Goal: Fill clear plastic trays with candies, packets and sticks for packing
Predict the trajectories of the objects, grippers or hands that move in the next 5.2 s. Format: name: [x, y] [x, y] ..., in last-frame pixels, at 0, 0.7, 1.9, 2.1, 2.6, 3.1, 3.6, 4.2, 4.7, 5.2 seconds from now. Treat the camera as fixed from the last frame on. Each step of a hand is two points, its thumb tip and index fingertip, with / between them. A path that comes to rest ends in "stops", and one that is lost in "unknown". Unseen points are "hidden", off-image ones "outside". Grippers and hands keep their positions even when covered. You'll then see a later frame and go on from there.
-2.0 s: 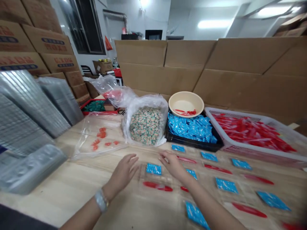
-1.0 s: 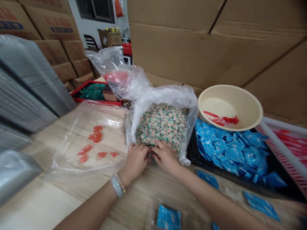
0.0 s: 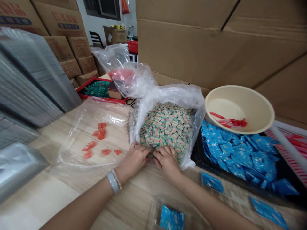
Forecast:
left hand: [150, 159]/[154, 151] [146, 158]/[149, 154] [143, 162]/[147, 163] [142, 162]/[146, 162] [144, 161]/[148, 161] [145, 160]/[148, 159] [143, 159]/[146, 158] [141, 161]/[145, 160] stops
right hand: [155, 158]/[152, 156] [151, 157]/[149, 157] [148, 156]/[144, 152] [152, 153]/[149, 152] [155, 157]/[148, 157] [154, 158]/[150, 159] [149, 149]/[144, 149] [151, 157]/[146, 154] [146, 150]/[144, 148] [152, 156]/[147, 155]

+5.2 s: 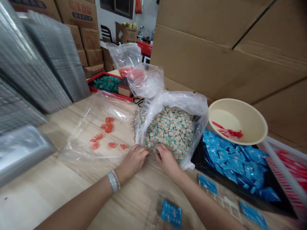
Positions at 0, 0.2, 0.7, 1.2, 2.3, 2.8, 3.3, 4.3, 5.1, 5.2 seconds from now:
small stack of green and beige packets: hidden hidden [153, 154] [144, 141] [156, 152] [157, 154] [157, 155] [162, 155] [196, 225] [196, 226]
small stack of green and beige packets: hidden hidden hidden hidden hidden hidden hidden [156, 152] outside outside
left hand: [146, 156]/[150, 156] [147, 158]/[151, 157] [150, 160]/[152, 160] [144, 144]/[147, 143] [153, 153]/[154, 154] [155, 157]/[156, 156] [156, 158]/[159, 157] [157, 155]/[158, 155] outside outside
right hand: [157, 153]/[153, 152] [156, 157]/[151, 154] [156, 157]/[151, 152] [155, 152]/[150, 151] [161, 159]/[156, 157] [161, 160]/[157, 157] [161, 160]/[155, 156] [167, 162]/[163, 159] outside/[196, 228] outside/[199, 228]

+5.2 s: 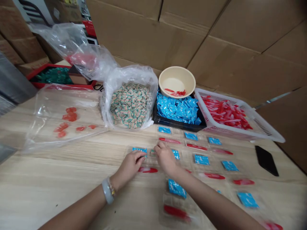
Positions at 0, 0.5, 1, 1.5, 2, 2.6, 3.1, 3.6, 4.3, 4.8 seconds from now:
small stack of green and beige packets: [143, 157] [143, 156] [148, 150] [175, 131] [178, 135] [177, 131] [178, 135] [177, 134] [174, 133] [174, 133]
left hand: [144, 158]/[147, 155] [143, 157]/[148, 155] [148, 149]/[149, 147] [176, 131]/[175, 130] [182, 138]/[183, 136] [179, 142]/[178, 141] [178, 142]/[177, 142] [178, 141]/[177, 141] [121, 110]/[123, 108] [119, 116]/[122, 114]
right hand: [158, 151]/[155, 153] [156, 153]/[153, 153] [154, 150]/[150, 150] [177, 131]/[178, 130] [197, 134]/[199, 134] [179, 131]/[178, 130] [179, 132]/[176, 134] [181, 131]/[178, 133] [146, 117]/[144, 119] [126, 116]/[124, 115]

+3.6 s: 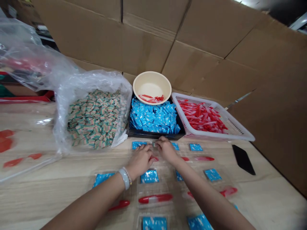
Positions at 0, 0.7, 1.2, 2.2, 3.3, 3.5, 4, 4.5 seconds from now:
left hand: [154, 160]/[153, 158] [80, 128]/[85, 125] [78, 136]/[84, 132] [75, 142]/[82, 142] unknown
right hand: [158, 145]/[155, 147] [110, 135]/[109, 137] [88, 135]/[87, 133] [90, 144]/[86, 148] [86, 141]/[83, 140] [102, 133]/[100, 130] [86, 132]/[83, 132] [84, 144]/[81, 141]

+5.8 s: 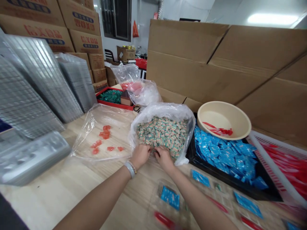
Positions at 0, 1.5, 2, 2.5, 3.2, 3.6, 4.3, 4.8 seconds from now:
right hand: [156, 152]/[153, 150] [157, 154]/[152, 153] [161, 152]/[156, 150] [157, 150]/[152, 149] [158, 151]/[154, 149] [157, 153]/[155, 153] [158, 155]/[154, 153] [160, 157]/[156, 156]

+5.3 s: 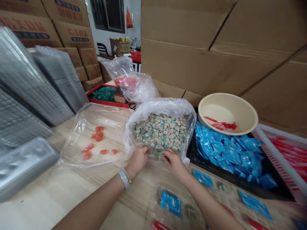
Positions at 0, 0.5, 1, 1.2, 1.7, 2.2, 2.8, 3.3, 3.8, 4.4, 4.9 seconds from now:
handful of green and beige packets: [149, 151] [155, 153] [159, 153] [156, 152] [154, 154] [152, 155] [148, 151] [148, 153] [149, 153] [148, 150] [149, 153]
left hand: [147, 152]/[152, 151] [152, 153]/[155, 155] [154, 155]/[159, 155] [152, 156]/[159, 151] [151, 157]/[155, 157] [150, 158]/[154, 156] [144, 154]/[147, 154] [144, 155]/[147, 154] [145, 153]/[148, 153] [144, 154]/[148, 154] [147, 155]/[151, 156]
right hand: [163, 158]/[158, 156] [164, 160]/[158, 158] [167, 159]/[161, 157] [168, 160]/[162, 157] [158, 160]/[154, 158] [157, 160]/[152, 159] [153, 152]/[149, 151] [155, 158]/[151, 158] [154, 157]/[151, 156] [153, 154]/[149, 153] [153, 155]/[149, 151]

